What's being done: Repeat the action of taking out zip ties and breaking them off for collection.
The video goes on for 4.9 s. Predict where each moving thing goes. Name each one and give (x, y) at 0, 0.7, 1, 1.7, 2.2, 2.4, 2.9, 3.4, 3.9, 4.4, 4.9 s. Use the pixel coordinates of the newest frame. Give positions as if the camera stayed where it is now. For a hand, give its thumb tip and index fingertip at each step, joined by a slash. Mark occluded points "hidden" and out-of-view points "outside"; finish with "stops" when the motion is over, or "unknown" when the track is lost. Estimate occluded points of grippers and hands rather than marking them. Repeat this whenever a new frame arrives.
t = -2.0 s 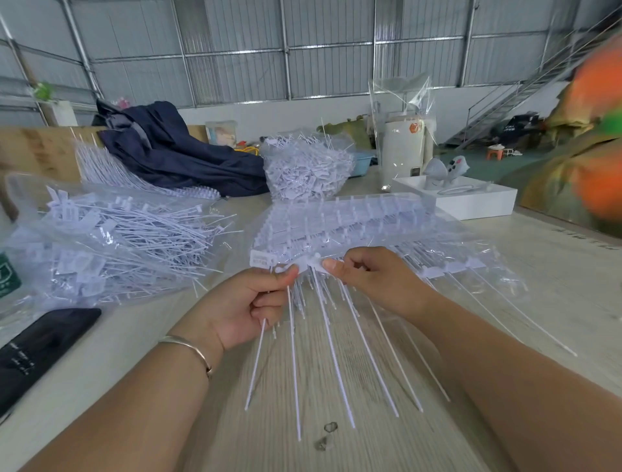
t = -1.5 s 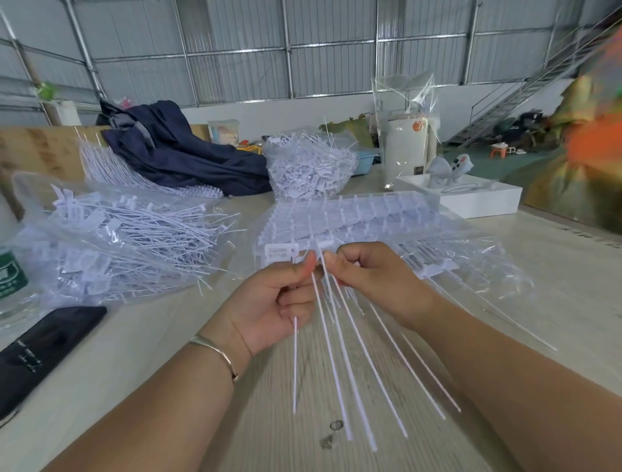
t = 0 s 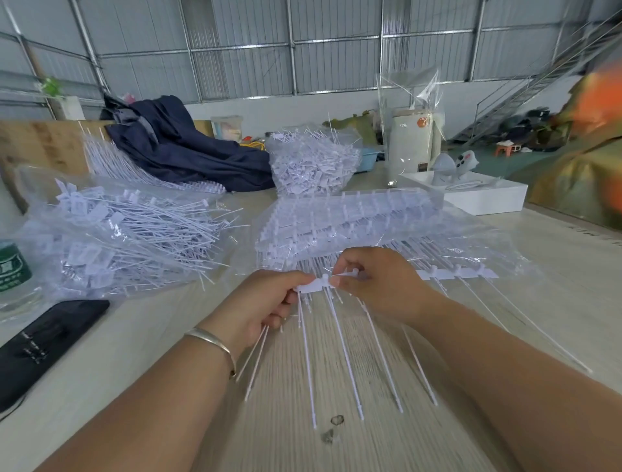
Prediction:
strip of joined white zip ties: (336, 307) (352, 289) (351, 294) (349, 306) (347, 301) (343, 304) (353, 289) (351, 291) (356, 291) (376, 291) (353, 298)
bunch of separated white zip ties: (262, 333) (276, 319) (286, 332) (274, 316) (277, 322) (274, 322) (275, 308) (288, 312) (282, 303) (260, 319) (278, 308)
left hand: (314, 277)/(307, 284) (308, 253)/(292, 267) (326, 269)/(340, 282) (301, 282)/(280, 274) (324, 259)/(310, 279) (322, 272)/(313, 280) (308, 248)/(297, 262) (329, 257)/(322, 275) (320, 260)/(305, 273) (318, 286)/(298, 275) (302, 255)/(301, 276)
right hand: (329, 275)/(337, 279) (334, 256)/(356, 270) (327, 258)/(340, 277) (338, 275)/(340, 276) (338, 269)/(339, 272) (336, 269)/(346, 273) (331, 257)/(344, 267) (326, 268)/(333, 276) (333, 258)/(333, 257) (347, 260)/(344, 264) (331, 263)/(347, 269)

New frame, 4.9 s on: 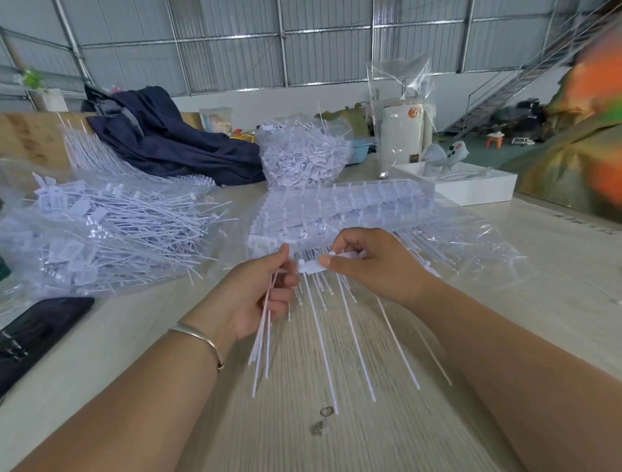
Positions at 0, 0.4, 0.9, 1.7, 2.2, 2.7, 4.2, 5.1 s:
strip of joined white zip ties: (343, 290) (343, 287) (345, 279) (359, 284) (359, 285) (340, 289) (361, 277) (376, 281)
bunch of separated white zip ties: (267, 302) (257, 309) (256, 308) (271, 297) (258, 306) (264, 312) (267, 314) (254, 309)
left hand: (291, 247)/(290, 268) (306, 247)/(295, 262) (307, 256)/(285, 267) (300, 242)/(291, 256) (285, 237)/(269, 268) (317, 259)/(306, 270) (319, 266)/(293, 272) (294, 268)/(276, 264)
right hand: (320, 254)/(337, 260) (322, 250)/(339, 257) (328, 245)/(336, 253) (317, 244)/(334, 262) (329, 247)/(335, 259) (324, 249)/(322, 254) (333, 242)/(333, 244) (345, 228)/(351, 248)

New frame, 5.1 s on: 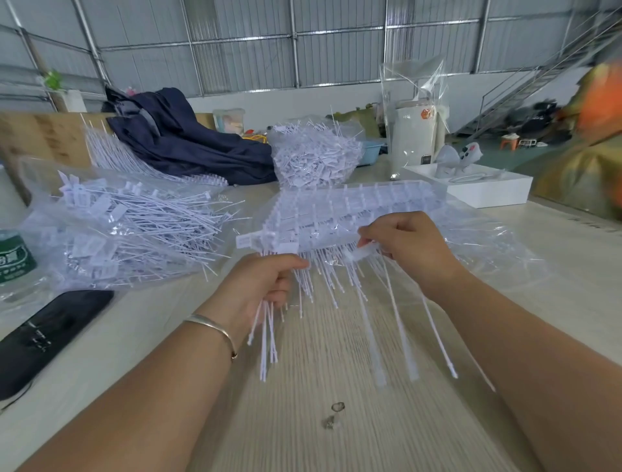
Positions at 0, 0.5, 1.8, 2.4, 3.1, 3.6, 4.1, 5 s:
strip of joined white zip ties: (388, 280) (360, 277) (348, 272) (368, 254) (344, 279) (346, 270) (342, 268) (369, 279)
bunch of separated white zip ties: (266, 306) (282, 312) (293, 293) (269, 298) (280, 307) (293, 309) (288, 298) (282, 306)
left hand: (306, 266)/(288, 262) (310, 239)/(323, 266) (324, 230)/(323, 250) (305, 248)/(287, 255) (328, 260)/(311, 262) (339, 247)/(315, 261) (322, 237)/(313, 252) (324, 257)/(300, 262)
right hand: (357, 228)/(363, 247) (362, 245)/(348, 250) (331, 230)/(344, 259) (360, 227)/(368, 228) (347, 247)/(342, 244) (340, 241)/(343, 239) (346, 233)/(343, 230) (366, 244)/(359, 247)

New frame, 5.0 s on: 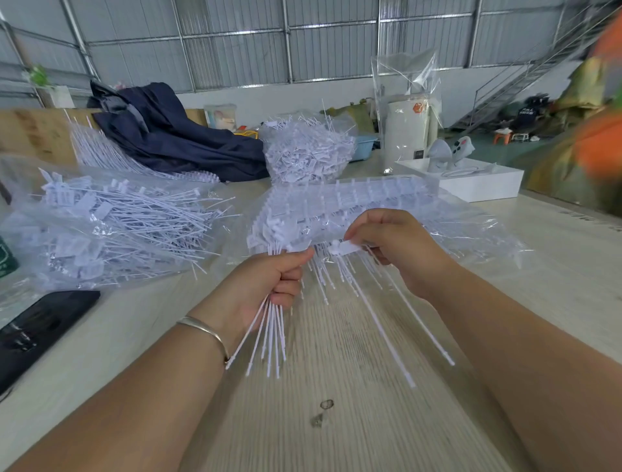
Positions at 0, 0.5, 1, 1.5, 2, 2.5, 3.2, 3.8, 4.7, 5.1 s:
strip of joined white zip ties: (360, 274) (346, 281) (330, 272) (320, 261) (323, 269) (334, 279) (347, 270) (324, 255) hidden hidden
bunch of separated white zip ties: (271, 304) (277, 309) (273, 305) (277, 304) (277, 303) (279, 304) (261, 293) (294, 279) (271, 264) (273, 260)
left hand: (314, 253)/(289, 259) (329, 250)/(319, 260) (311, 243)/(291, 257) (306, 236)/(296, 259) (311, 245)/(296, 254) (319, 259)/(304, 269) (303, 261)/(285, 256) (313, 237)/(340, 261) (267, 207)/(271, 255) (256, 209)/(278, 256)
right hand: (356, 239)/(349, 242) (329, 246)/(335, 250) (337, 241)/(336, 241) (327, 241)/(334, 241) (332, 241)/(335, 238) (338, 249)/(322, 250) (349, 243)/(336, 240) (337, 235)/(342, 227) (295, 281)/(274, 293) (296, 297)/(288, 298)

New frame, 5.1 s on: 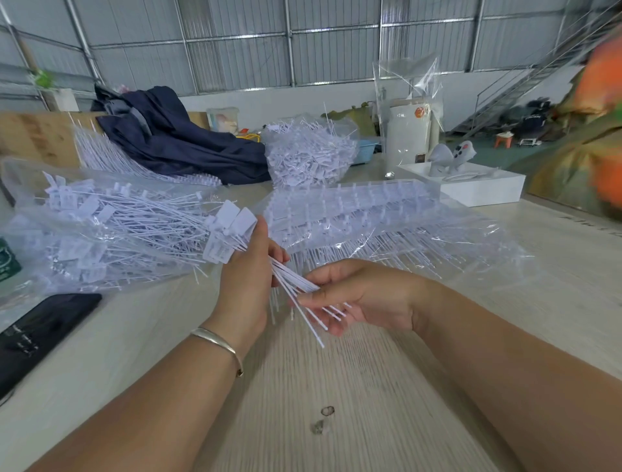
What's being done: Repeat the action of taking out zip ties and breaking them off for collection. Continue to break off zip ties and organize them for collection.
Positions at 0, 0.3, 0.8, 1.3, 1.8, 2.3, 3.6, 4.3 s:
bunch of separated white zip ties: (274, 265) (269, 260) (259, 251) (207, 181) (127, 225) hidden hidden hidden
left hand: (258, 213)/(280, 261) (256, 204)/(277, 258) (252, 203)/(275, 251) (243, 209)/(259, 241) (202, 247)/(200, 248) (203, 239)/(212, 245) (347, 255)/(333, 273) (270, 238)/(265, 246)
right hand: (297, 303)/(289, 303) (296, 308)/(294, 299) (287, 271)/(317, 287) (241, 195)/(268, 212) (154, 225)/(170, 230) (180, 224)/(177, 206) (347, 257)/(338, 245) (359, 259)/(358, 233)

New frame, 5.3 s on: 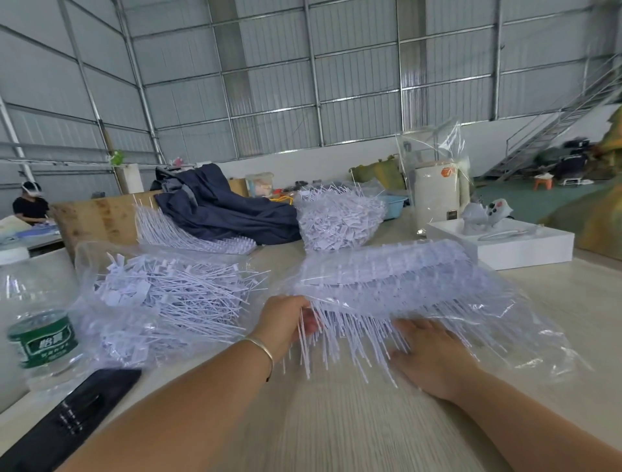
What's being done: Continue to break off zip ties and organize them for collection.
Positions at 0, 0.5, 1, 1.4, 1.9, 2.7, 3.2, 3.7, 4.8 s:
strip of joined white zip ties: hidden hidden hidden hidden (327, 328) (370, 382) (384, 379) (401, 393) (403, 366)
right hand: (390, 344)/(389, 309) (292, 412)/(268, 350) (322, 357)/(320, 339) (342, 343)/(332, 308) (331, 311)/(342, 309) (335, 313)/(336, 308) (401, 334)/(408, 344) (402, 339)/(405, 353) (392, 293)/(429, 318)

